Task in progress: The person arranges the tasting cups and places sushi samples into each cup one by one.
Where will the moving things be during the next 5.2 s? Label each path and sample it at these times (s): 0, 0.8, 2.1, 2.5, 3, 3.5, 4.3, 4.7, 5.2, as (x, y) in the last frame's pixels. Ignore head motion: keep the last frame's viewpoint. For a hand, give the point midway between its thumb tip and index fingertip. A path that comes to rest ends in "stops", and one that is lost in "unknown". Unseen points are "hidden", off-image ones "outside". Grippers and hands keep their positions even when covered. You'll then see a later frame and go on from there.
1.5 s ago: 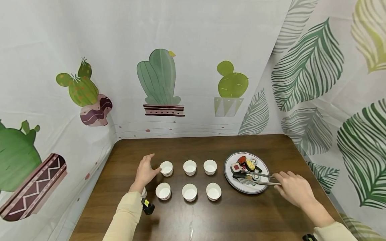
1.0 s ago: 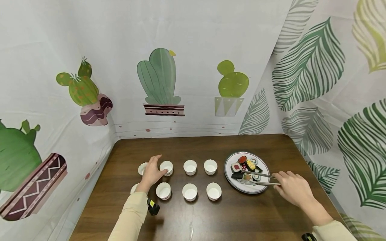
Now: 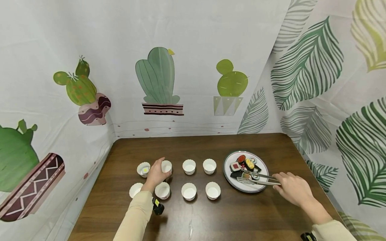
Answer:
metal tongs: (261, 179) (261, 177) (240, 164) (231, 161) (222, 158) (213, 157) (198, 157) (190, 157) (185, 157)
cone-shaped sushi hand roll: (239, 175) (239, 172) (217, 162) (209, 160) (201, 157) (192, 157) (178, 160) (171, 162) (168, 163)
right hand: (276, 182) (277, 180) (254, 167) (245, 163) (235, 160) (224, 158) (208, 156) (200, 156) (195, 155)

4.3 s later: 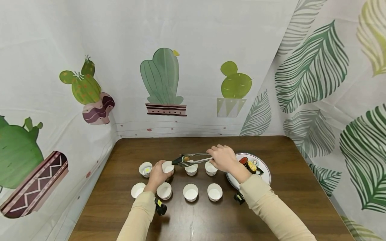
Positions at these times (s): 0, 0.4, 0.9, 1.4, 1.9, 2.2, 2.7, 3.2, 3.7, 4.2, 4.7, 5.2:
metal tongs: (201, 158) (192, 157) (187, 157) (184, 157) (183, 157) (182, 157) (182, 158) (183, 158) (188, 158) (198, 158) (208, 157) (220, 159)
cone-shaped sushi hand roll: (180, 161) (173, 162) (170, 164) (168, 164) stops
right hand: (211, 157) (203, 157) (198, 156) (195, 154) (192, 154) (192, 154) (192, 153) (195, 155) (200, 157) (209, 156) (220, 156) (233, 159)

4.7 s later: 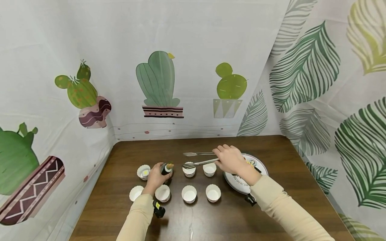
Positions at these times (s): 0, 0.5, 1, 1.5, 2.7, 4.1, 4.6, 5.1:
metal tongs: (205, 158) (218, 159) (228, 162) (240, 163) (250, 167) stops
right hand: (217, 157) (230, 160) (242, 163) (255, 166) (263, 167) (263, 164) stops

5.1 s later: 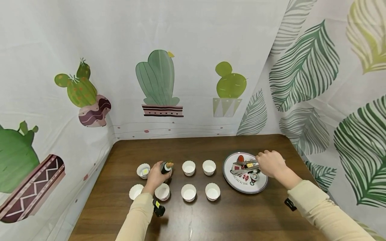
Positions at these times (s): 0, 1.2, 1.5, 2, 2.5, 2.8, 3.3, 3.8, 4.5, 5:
metal tongs: (250, 166) (251, 164) (251, 161) (249, 159) (247, 157) (245, 156) (238, 155) (230, 154) (218, 155) (212, 156)
square sushi roll with red center: (237, 167) (236, 166) (235, 165) (234, 162) (233, 159) (230, 158) (224, 158) (216, 158) (205, 159) (198, 161)
left hand: (168, 168) (171, 159) (177, 158) (186, 159) (190, 162) (192, 164) (191, 166) stops
right hand: (263, 163) (265, 163) (264, 162) (264, 159) (262, 156) (260, 155) (253, 153) (244, 153) (232, 153) (224, 154)

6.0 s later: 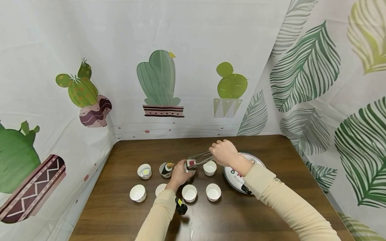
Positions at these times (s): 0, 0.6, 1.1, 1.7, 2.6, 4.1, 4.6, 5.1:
metal tongs: (204, 158) (203, 158) (203, 158) (204, 158) (213, 156) (245, 160) (251, 166) (257, 172)
right hand: (216, 155) (216, 155) (216, 156) (217, 156) (225, 155) (258, 160) (265, 166) (271, 172)

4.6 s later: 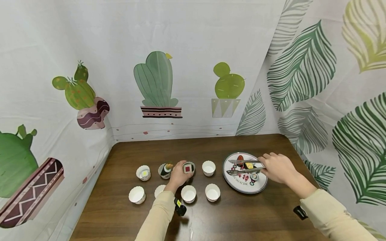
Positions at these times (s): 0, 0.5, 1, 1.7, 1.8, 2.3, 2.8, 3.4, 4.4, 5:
metal tongs: (249, 166) (255, 172) (261, 174) (267, 175) (268, 175) (270, 176) (270, 176) (268, 175) (263, 170) (260, 166)
round sushi roll with green center: (254, 177) (254, 177) (254, 177) (254, 177) (254, 177) (254, 177) (253, 176) (252, 175) (246, 171) (243, 168)
left hand: (190, 168) (190, 168) (190, 168) (190, 168) (190, 168) (190, 168) (190, 168) (190, 167) (197, 161) (207, 162)
right hand: (263, 165) (269, 172) (276, 174) (280, 176) (281, 176) (284, 177) (284, 177) (282, 175) (278, 170) (275, 167)

